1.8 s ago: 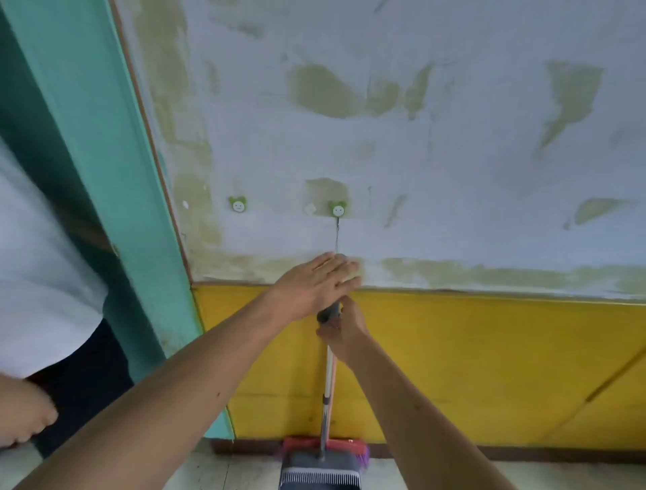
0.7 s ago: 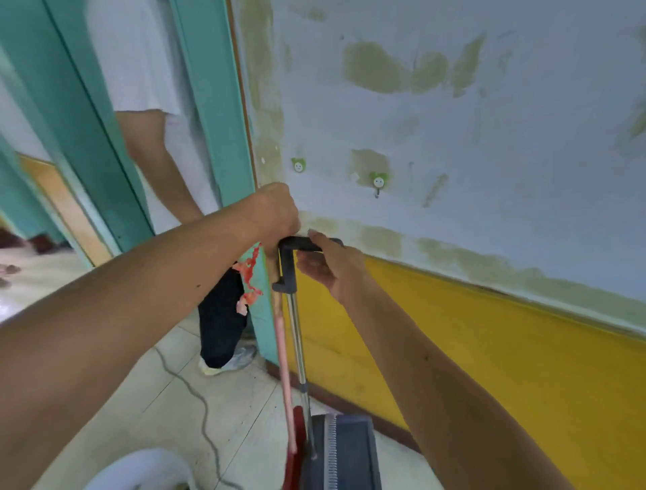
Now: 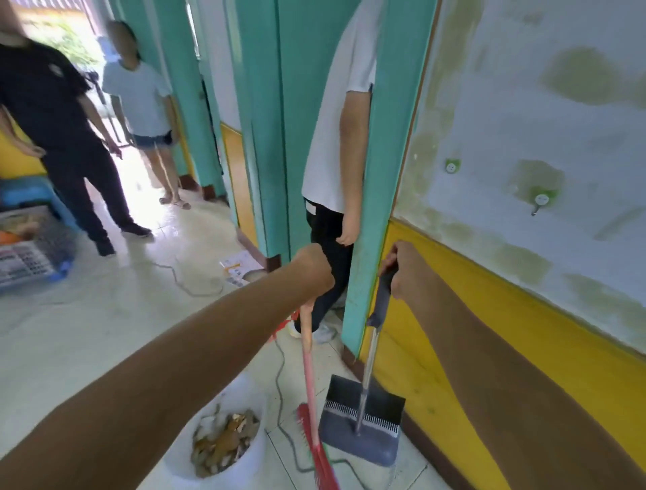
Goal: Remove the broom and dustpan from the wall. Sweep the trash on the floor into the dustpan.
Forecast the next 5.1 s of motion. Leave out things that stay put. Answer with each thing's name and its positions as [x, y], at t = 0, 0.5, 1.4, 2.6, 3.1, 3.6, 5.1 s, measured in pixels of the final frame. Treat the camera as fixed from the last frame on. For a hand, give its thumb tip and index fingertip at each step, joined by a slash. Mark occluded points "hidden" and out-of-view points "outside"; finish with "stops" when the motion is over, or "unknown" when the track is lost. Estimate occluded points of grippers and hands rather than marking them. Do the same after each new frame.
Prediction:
red broom with pink handle: [310, 384] outside hidden hidden hidden hidden hidden
gray long-handled dustpan: [361, 414] outside hidden hidden hidden hidden hidden
left hand: [311, 285]/[308, 282] [244, 462]/[254, 465] unknown
right hand: [391, 255]/[395, 255] [311, 344]/[340, 345] unknown

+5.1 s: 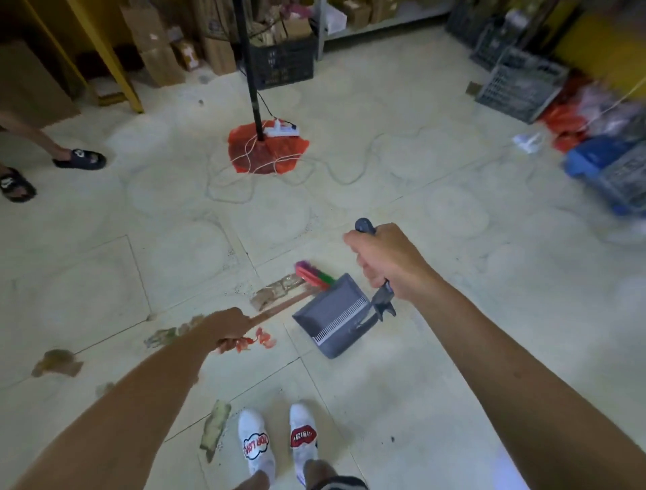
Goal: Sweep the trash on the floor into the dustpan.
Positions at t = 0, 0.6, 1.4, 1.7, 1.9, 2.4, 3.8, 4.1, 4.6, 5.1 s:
red broom with pink handle: [275, 310] [166, 377] outside outside outside outside outside outside outside outside
gray long-handled dustpan: [338, 316] [274, 414] outside outside outside outside outside outside outside outside
brown cardboard scrap: [58, 363] [58, 363] [58, 363] [58, 363] [45, 368] [89, 415] stops
left hand: [243, 321]/[241, 337] [119, 409]/[104, 439] outside outside outside outside outside outside outside outside
right hand: [352, 241]/[362, 246] [293, 316]/[305, 317] outside outside outside outside outside outside outside [196, 488]/outside

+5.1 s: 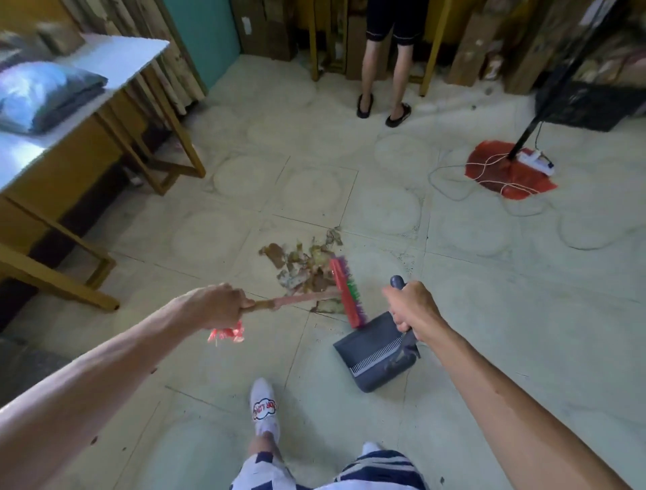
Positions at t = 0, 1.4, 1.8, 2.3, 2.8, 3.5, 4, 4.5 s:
red broom with pink handle: [293, 299] [263, 192] [261, 221] [259, 232] [240, 246] [251, 271] [208, 241] [263, 272]
gray long-handled dustpan: [378, 352] [308, 267] [307, 258] [303, 250] [294, 261] [291, 263] [313, 265] [309, 257]
pile of paper and cardboard scraps: [306, 268] [306, 268] [288, 229] [282, 236] [267, 246] [270, 255] [279, 256] [287, 256]
brown cardboard scrap: [273, 255] [273, 255] [273, 255] [273, 255] [273, 255] [273, 255] [250, 220] hidden
left hand: [235, 313]/[256, 305] [229, 197]/[229, 207] [225, 237]/[220, 239] [216, 247]/[229, 243] [190, 259]/[205, 257] [211, 303]/[224, 301] [154, 281]/[169, 263] [238, 301]/[239, 311]
right hand: [390, 294]/[392, 301] [331, 251]/[335, 253] [344, 240]/[344, 246] [333, 219]/[337, 219] [315, 219]/[316, 223] [311, 231]/[314, 235] [326, 231]/[334, 236] [306, 223]/[323, 229]

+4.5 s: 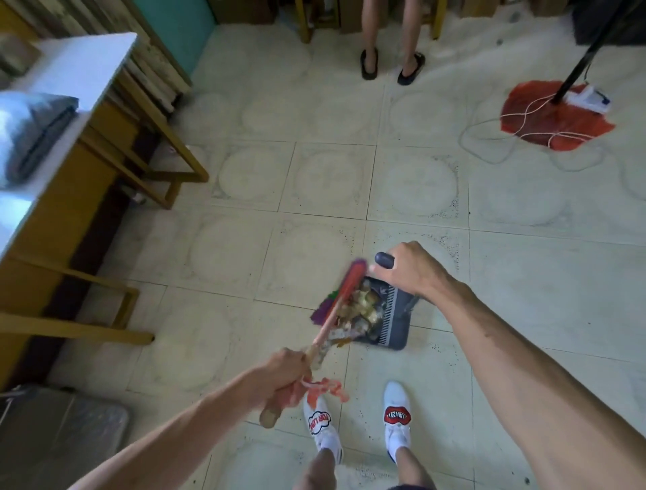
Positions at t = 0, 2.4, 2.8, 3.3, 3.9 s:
red broom with pink handle: [325, 329] [359, 304] [436, 268] [388, 315] [395, 318]
gray long-handled dustpan: [386, 314] [446, 336] [466, 335] [477, 346] [483, 357]
pile of paper and cardboard scraps: [356, 313] [420, 328] [444, 320] [458, 331] [461, 341]
brown cardboard scrap: hidden [466, 294] [479, 282] [471, 292] [461, 304]
left hand: [304, 374]/[308, 386] [321, 341]/[335, 327] [397, 282]/[406, 259] [343, 348]/[350, 336] [379, 362]/[375, 356]
right hand: [373, 267]/[398, 275] [474, 277]/[494, 295] [504, 286]/[517, 300] [527, 292]/[547, 313] [520, 295]/[543, 315]

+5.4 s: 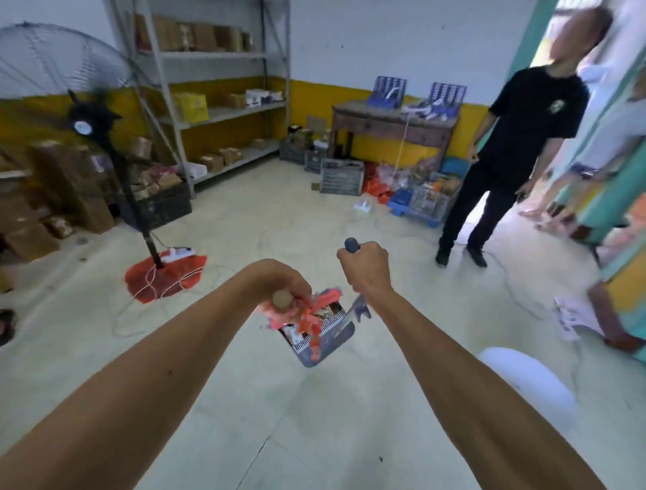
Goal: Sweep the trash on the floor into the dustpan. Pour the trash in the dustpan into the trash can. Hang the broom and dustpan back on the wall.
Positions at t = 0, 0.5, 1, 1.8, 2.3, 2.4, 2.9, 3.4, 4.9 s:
red broom with pink handle: [303, 306] [444, 280] [500, 271] [452, 252] [463, 239] [468, 242] [502, 251] [538, 265] outside
gray long-handled dustpan: [321, 333] [470, 309] [546, 296] [529, 303] [533, 294] [535, 291] [548, 316] [525, 333] [588, 358]
pile of paper and cardboard scraps: [303, 326] [446, 312] [546, 332] [517, 356] [491, 375] stops
left hand: [295, 307]/[293, 318] [423, 281]/[424, 287] [484, 269]/[484, 266] [428, 242]/[424, 237] [437, 232]/[435, 229] [441, 234]/[441, 237] [552, 224]/[549, 246] outside/[626, 231] outside
right hand: [347, 254]/[351, 269] [508, 250]/[511, 268] [589, 260]/[595, 275] [476, 325]/[480, 331] [491, 311]/[495, 319] [500, 304]/[502, 312] outside outside outside

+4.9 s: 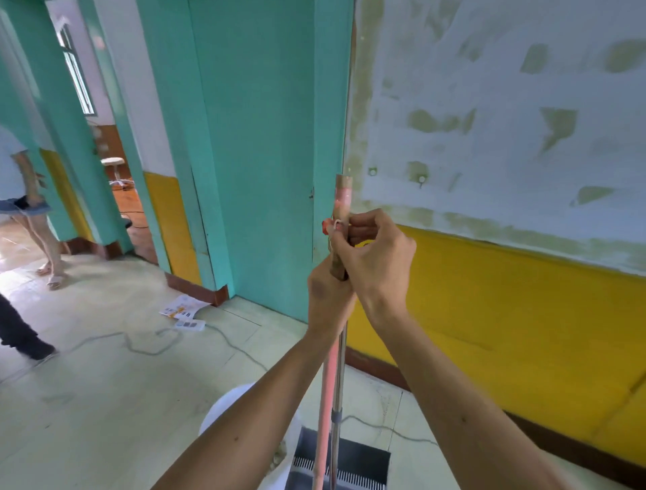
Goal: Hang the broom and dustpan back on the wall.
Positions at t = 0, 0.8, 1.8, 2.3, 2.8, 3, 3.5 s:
red broom with pink handle: [329, 379] [379, 267] [400, 229] [405, 224] stops
gray long-handled dustpan: [341, 465] [382, 307] [395, 260] [410, 234] stops
left hand: [360, 265]/[360, 270] [407, 219]/[401, 230] [429, 200]/[424, 212] [424, 193]/[424, 198] [421, 173]/[423, 173] [417, 174]/[419, 176] [413, 184]/[416, 185]
right hand: [333, 221]/[350, 221] [388, 186]/[391, 181] [416, 150]/[417, 152] [420, 146]/[419, 148] [422, 166]/[420, 166] [425, 168]/[423, 168] [426, 182]/[423, 178]

